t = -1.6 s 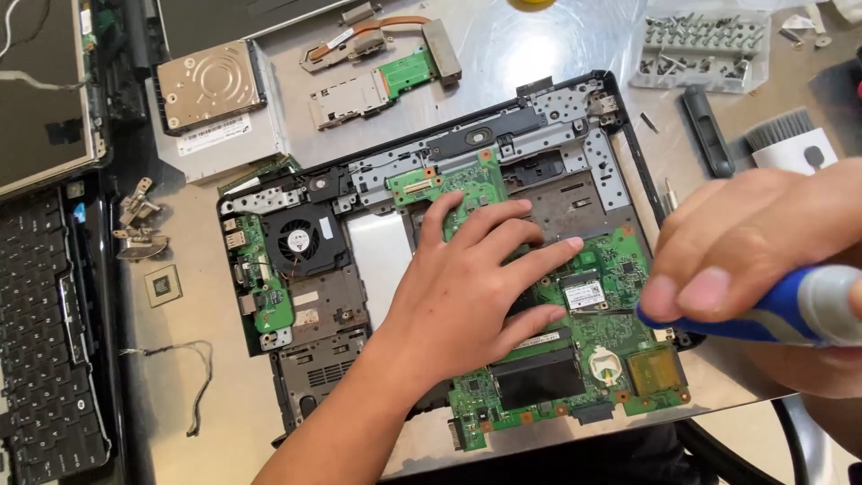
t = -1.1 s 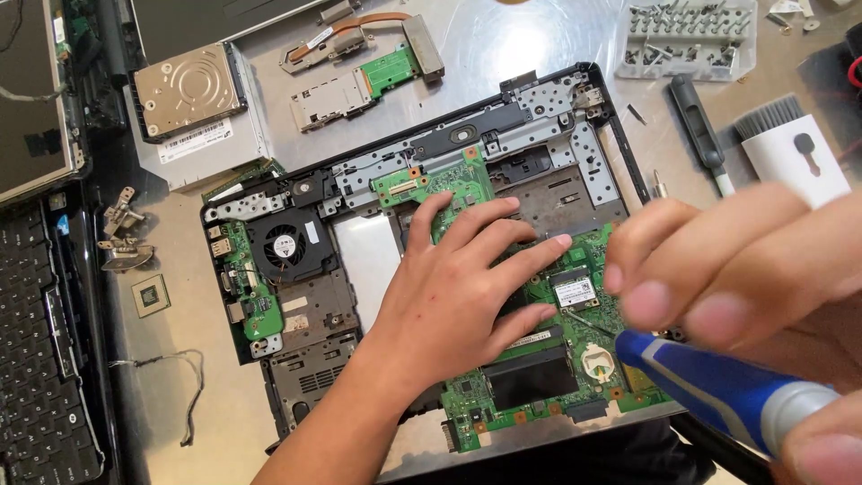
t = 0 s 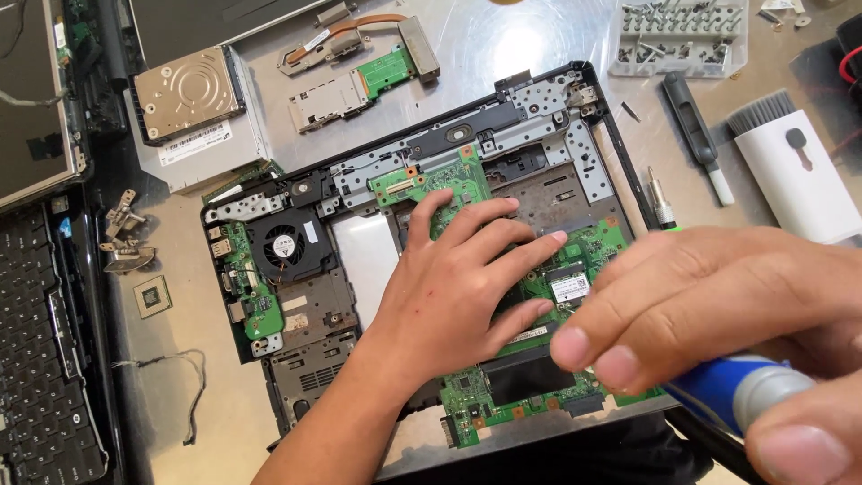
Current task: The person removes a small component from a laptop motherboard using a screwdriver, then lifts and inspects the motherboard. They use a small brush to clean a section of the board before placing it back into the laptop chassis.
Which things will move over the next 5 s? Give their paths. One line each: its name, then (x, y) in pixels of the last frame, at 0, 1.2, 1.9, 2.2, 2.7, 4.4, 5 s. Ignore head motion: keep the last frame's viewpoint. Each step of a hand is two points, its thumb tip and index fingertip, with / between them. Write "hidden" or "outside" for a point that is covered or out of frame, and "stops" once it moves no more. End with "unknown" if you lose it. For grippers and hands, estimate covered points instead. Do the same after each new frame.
blue and grey screwdriver: (714, 388) (692, 323) (697, 287) (699, 310) (764, 229) outside outside
left hand: (547, 305)/(558, 237) (568, 318)/(550, 264) (581, 307)/(558, 276) (576, 304)/(560, 278) (585, 297)/(563, 277) (715, 26)/(706, 29) (695, 21)/(787, 20)
right hand: outside/(640, 389) (784, 378)/(688, 280) (729, 299)/(663, 224) (743, 385)/(701, 252) outside/(794, 114) unknown

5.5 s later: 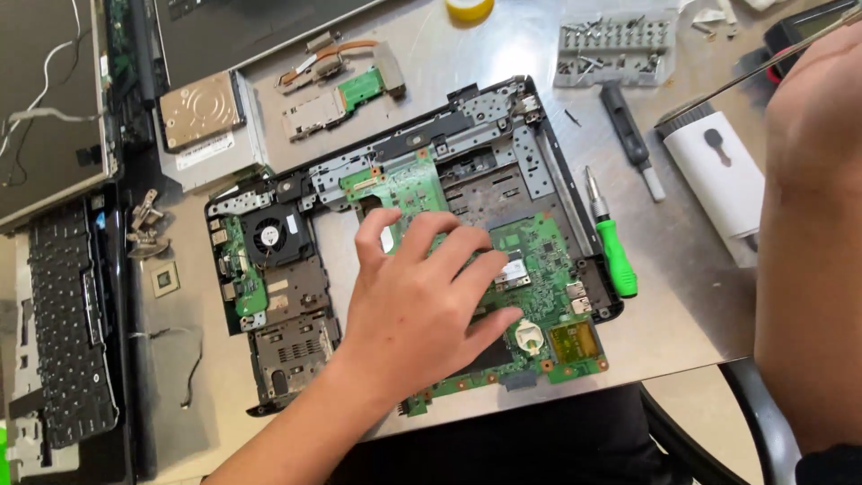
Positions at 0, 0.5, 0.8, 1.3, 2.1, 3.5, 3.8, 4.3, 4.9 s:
blue and grey screwdriver: (788, 57) (790, 59) (784, 65) (729, 67) (618, 113) (578, 176) stops
small wireless card with white label: (512, 271) (511, 276) (513, 276) (445, 257) (319, 205) (370, 231) (363, 231) (351, 251) (372, 239)
left hand: (516, 309)/(497, 270) (493, 268)/(496, 283) (503, 268)/(502, 280) (422, 260)/(434, 256) (327, 216)/(257, 181) (358, 253)/(274, 194) (350, 251)/(269, 204) (287, 241)/(311, 245) (339, 250)/(349, 236)
right hand: (852, 31)/(831, 35) (795, 98)/(816, 57) (793, 107)/(795, 72) (791, 13)/(744, 19) (593, 130)/(594, 110) (388, 236)/(393, 190) (379, 235)/(378, 222) (365, 255)/(357, 240) (372, 240)/(390, 242)

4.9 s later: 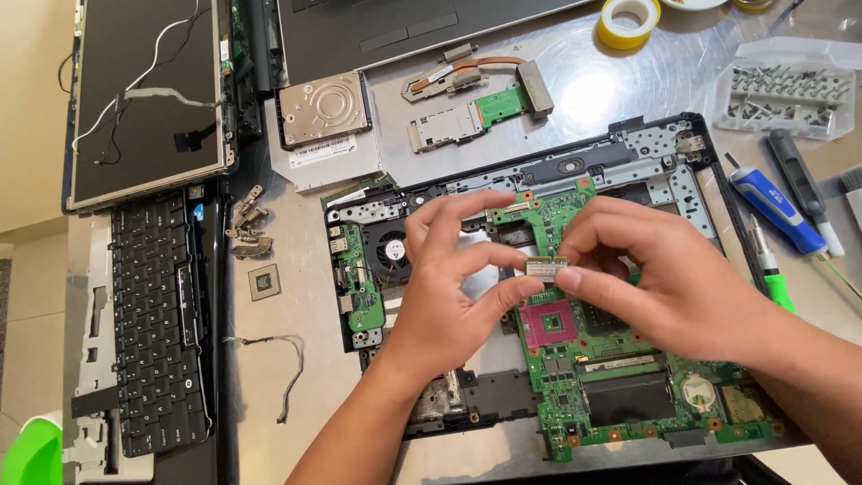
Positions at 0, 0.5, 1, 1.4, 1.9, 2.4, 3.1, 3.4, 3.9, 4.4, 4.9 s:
small wireless card with white label: (545, 269) (540, 266) (547, 280) (551, 289) (545, 279) (546, 271) (534, 269) (535, 271) (586, 180) (418, 134) (403, 167)
left hand: (539, 283)/(535, 266) (527, 272)/(522, 275) (531, 284)/(534, 279) (514, 293)/(540, 293) (536, 283)/(534, 276) (534, 275)/(529, 275) (519, 271)/(515, 278) (522, 273)/(518, 278) (264, 191)/(248, 160) (333, 214)/(330, 191) (320, 213)/(326, 201)
right hand: (560, 273)/(571, 276) (553, 273)/(559, 275) (563, 286)/(561, 270) (567, 289)/(568, 286) (555, 291)/(557, 276) (552, 282)/(557, 274) (550, 288)/(545, 240) (550, 288)/(544, 248) (597, 207)/(600, 163) (437, 152)/(428, 113) (420, 176)/(416, 149)

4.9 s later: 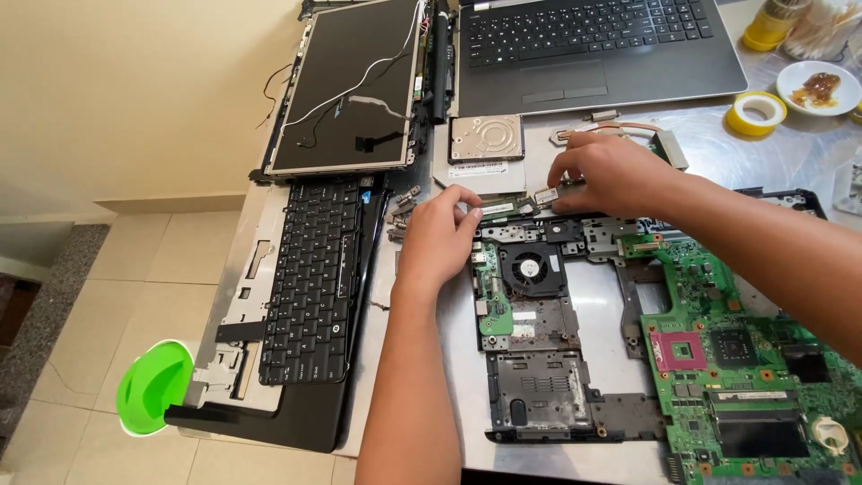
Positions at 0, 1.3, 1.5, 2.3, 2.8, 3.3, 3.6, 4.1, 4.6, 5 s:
green laptop motherboard: (741, 350) (742, 356) (737, 357) (855, 385) (678, 412) outside outside outside outside outside
left hand: (477, 216)/(481, 209) (632, 313)/(646, 279) (637, 326)/(647, 296) (649, 393)/(621, 290) (574, 483)/(584, 470) outside outside outside outside outside
right hand: (559, 206)/(558, 185) outside/(746, 314) outside/(736, 333) outside/(834, 357) outside/(851, 459) outside outside outside outside outside

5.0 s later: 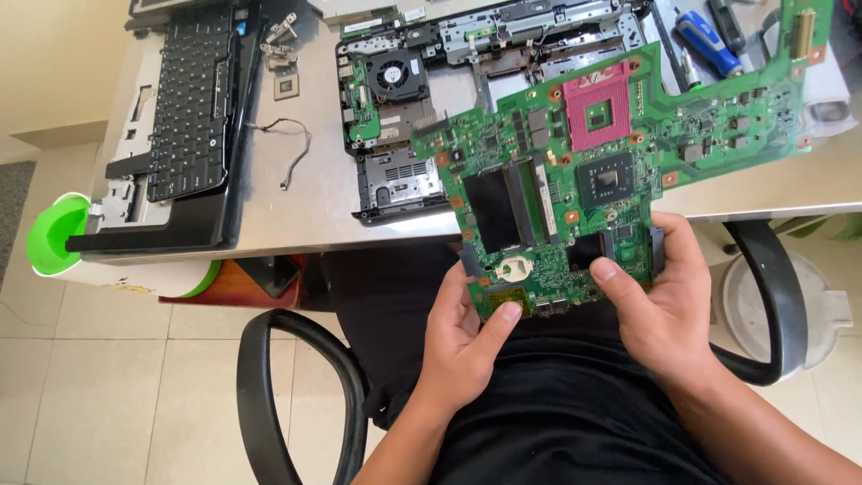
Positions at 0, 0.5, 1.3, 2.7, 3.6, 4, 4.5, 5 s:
green laptop motherboard: (606, 183) (650, 76) (460, 118) (648, 171) (630, 188) (606, 154) (547, 124) (562, 126)
left hand: (512, 304)/(496, 253) (499, 272)/(411, 178) (383, 197)/(454, 150) (482, 219)/(491, 171) (535, 281)/(538, 237) (486, 249)/(488, 210) (485, 254)/(473, 208) (495, 263)/(480, 214)
right hand: (600, 261)/(627, 224) (651, 184)/(674, 157) (486, 299)/(483, 259) (664, 213)/(664, 214) (610, 215)/(615, 169) (732, 232)/(776, 188) (576, 281)/(592, 240) (580, 288)/(602, 252)

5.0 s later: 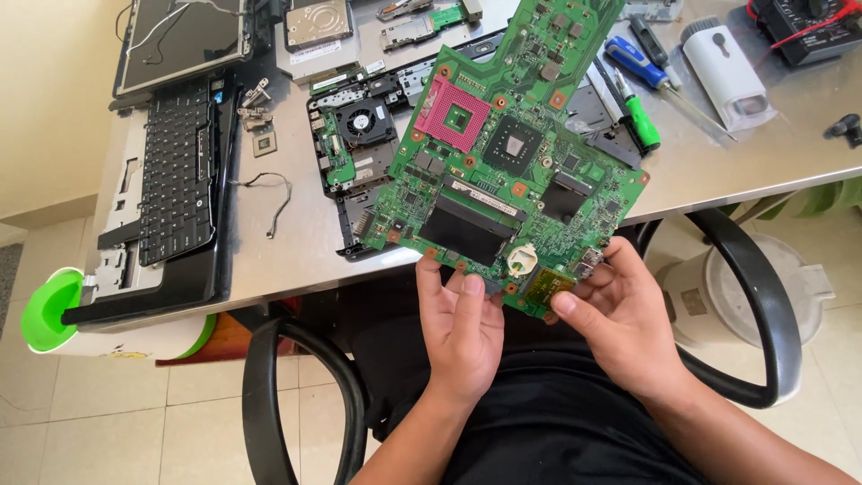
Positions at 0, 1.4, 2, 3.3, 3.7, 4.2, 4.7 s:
green laptop motherboard: (516, 151) (562, 174) (542, 181) (517, 226) (514, 222) (514, 240) (510, 240)
left hand: (474, 280)/(455, 237) (499, 293)/(485, 262) (474, 289)/(459, 253) (489, 306)/(484, 334) (490, 311)/(486, 327) (491, 345)/(470, 387) (489, 341)/(471, 394)
right hand: (557, 294)/(572, 258) (597, 244)/(634, 192) (641, 227)/(652, 267) (652, 223)/(634, 229) (669, 236)/(635, 217) (679, 289)/(641, 245) (670, 282)/(638, 256)

